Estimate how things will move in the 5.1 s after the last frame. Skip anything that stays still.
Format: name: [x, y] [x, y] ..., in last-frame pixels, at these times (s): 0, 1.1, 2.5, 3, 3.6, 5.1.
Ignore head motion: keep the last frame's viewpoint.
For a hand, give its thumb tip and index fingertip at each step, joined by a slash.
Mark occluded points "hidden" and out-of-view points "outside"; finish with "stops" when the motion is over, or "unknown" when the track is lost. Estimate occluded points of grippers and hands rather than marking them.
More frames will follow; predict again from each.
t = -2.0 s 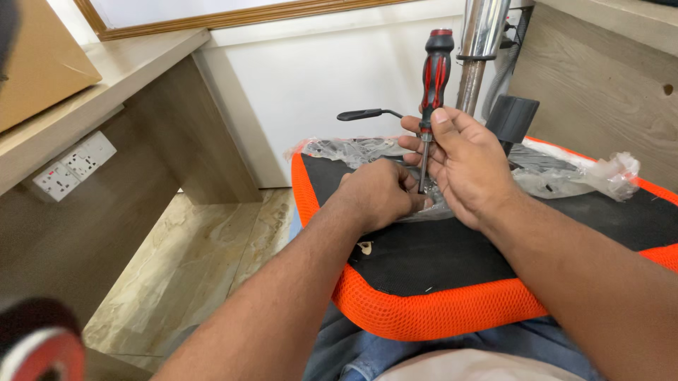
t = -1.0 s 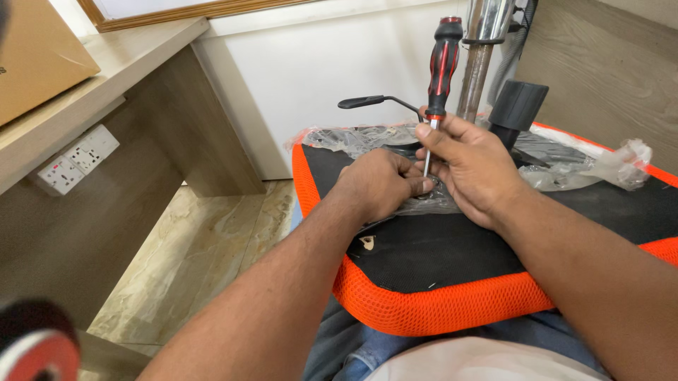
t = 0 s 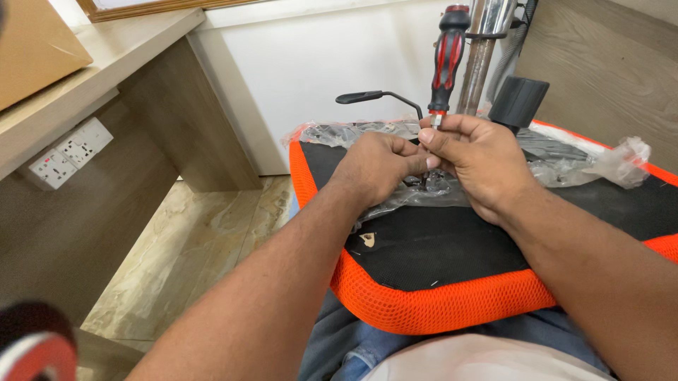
red and black screwdriver: [440, 97] [425, 94] [439, 93] stops
left hand: [437, 164]/[423, 171] [435, 175]/[409, 178] [428, 171]/[427, 176] [429, 166]/[426, 174] [433, 166]/[425, 175] [434, 166]/[421, 170]

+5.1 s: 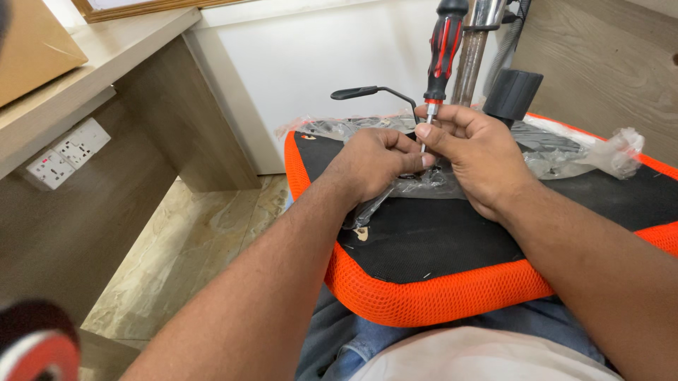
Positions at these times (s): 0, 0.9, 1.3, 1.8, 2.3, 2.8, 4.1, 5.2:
red and black screwdriver: [436, 87] [424, 87] [436, 86] [442, 88] [468, 85] [472, 86] [466, 87] [488, 81]
left hand: [431, 163]/[418, 167] [431, 162]/[413, 166] [425, 155]/[423, 160] [427, 163]/[421, 161] [417, 192]/[409, 187] [425, 188]/[406, 182] [424, 187]/[405, 184] [414, 155]/[406, 155]
right hand: [426, 130]/[419, 119] [427, 128]/[410, 115] [429, 126]/[419, 116] [422, 130]/[413, 118] [443, 119]/[438, 108] [444, 120]/[438, 113] [440, 119]/[431, 116] [459, 112]/[451, 110]

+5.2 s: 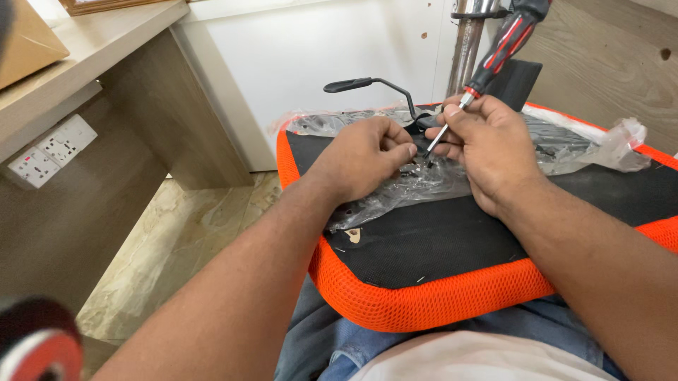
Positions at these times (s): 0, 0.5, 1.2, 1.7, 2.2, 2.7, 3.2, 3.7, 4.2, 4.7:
red and black screwdriver: [482, 78] [453, 96] [428, 104] [447, 96] [450, 107] [434, 79] [407, 85] [383, 106] [376, 98] [394, 73]
office chair with orange mesh seat: [450, 201] [450, 201] [450, 201] [450, 201] [461, 205] [459, 201] [454, 191] [459, 188] [469, 188] [462, 183]
small metal screw: hidden [408, 140] [360, 135] hidden hidden hidden hidden hidden hidden hidden
left hand: [409, 153]/[401, 153] [409, 150]/[408, 135] [368, 142]/[360, 135] [374, 152]/[367, 142] [358, 142]/[354, 124] [371, 148]/[363, 137] [366, 144]/[353, 133] [376, 142]/[360, 134] [366, 146]/[353, 130] [364, 140]/[367, 134]
right hand: [453, 110]/[445, 108] [438, 124]/[437, 125] [418, 128]/[425, 142] [435, 113]/[434, 124] [448, 115]/[440, 145] [424, 90]/[412, 117] [411, 92]/[402, 113] [384, 119]/[407, 122] [380, 110]/[395, 120] [405, 93]/[393, 108]

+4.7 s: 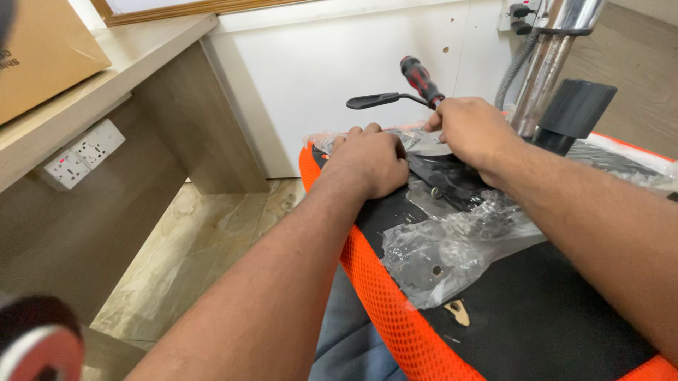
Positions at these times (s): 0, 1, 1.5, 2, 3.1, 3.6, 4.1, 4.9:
red and black screwdriver: [433, 96] [452, 83] [445, 85] [445, 85] [442, 88] [439, 88] [447, 84] [442, 81]
office chair with orange mesh seat: [506, 217] [506, 221] [504, 220] [504, 220] [492, 220] stops
left hand: [399, 165]/[400, 158] [402, 167]/[404, 160] [401, 164]/[407, 161] [403, 164]/[407, 161] [397, 161]/[404, 160] [413, 156]/[403, 159] [415, 157]/[404, 154] [421, 150]/[411, 147]
right hand: [444, 117]/[429, 132] [427, 118]/[425, 119] [418, 120]/[421, 128] [420, 120]/[422, 127] [419, 123]/[420, 130] [420, 124]/[416, 116] [433, 98]/[438, 97] [424, 94]/[424, 91]

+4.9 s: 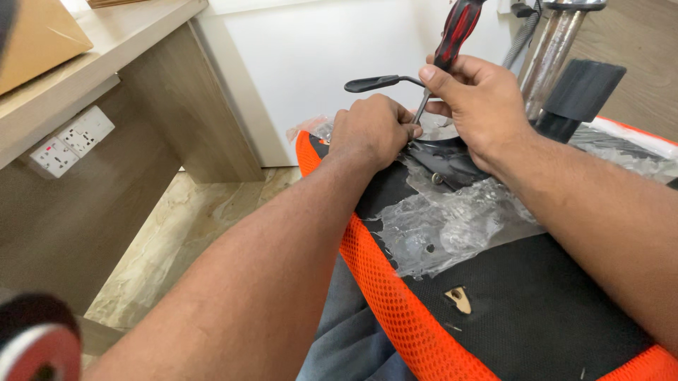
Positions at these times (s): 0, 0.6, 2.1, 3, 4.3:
red and black screwdriver: [444, 58] [427, 54] [428, 68] [423, 69] [422, 68]
left hand: [421, 133]/[410, 130] [418, 122]/[409, 125] [401, 150]/[398, 143] [403, 154]/[390, 150] [395, 154]/[378, 144]
right hand: [425, 73]/[424, 69] [418, 69]/[414, 67] [412, 78]/[414, 74] [416, 79]/[410, 70] [420, 76]/[410, 72]

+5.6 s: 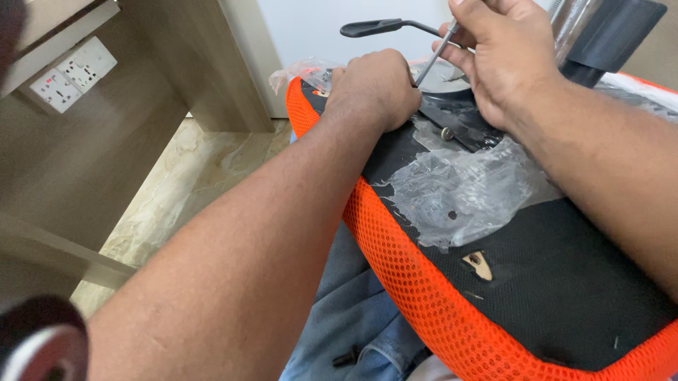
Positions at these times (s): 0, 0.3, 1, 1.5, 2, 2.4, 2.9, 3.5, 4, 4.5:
red and black screwdriver: [460, 13] [444, 5] [463, 11] [456, 8] outside outside outside outside outside outside

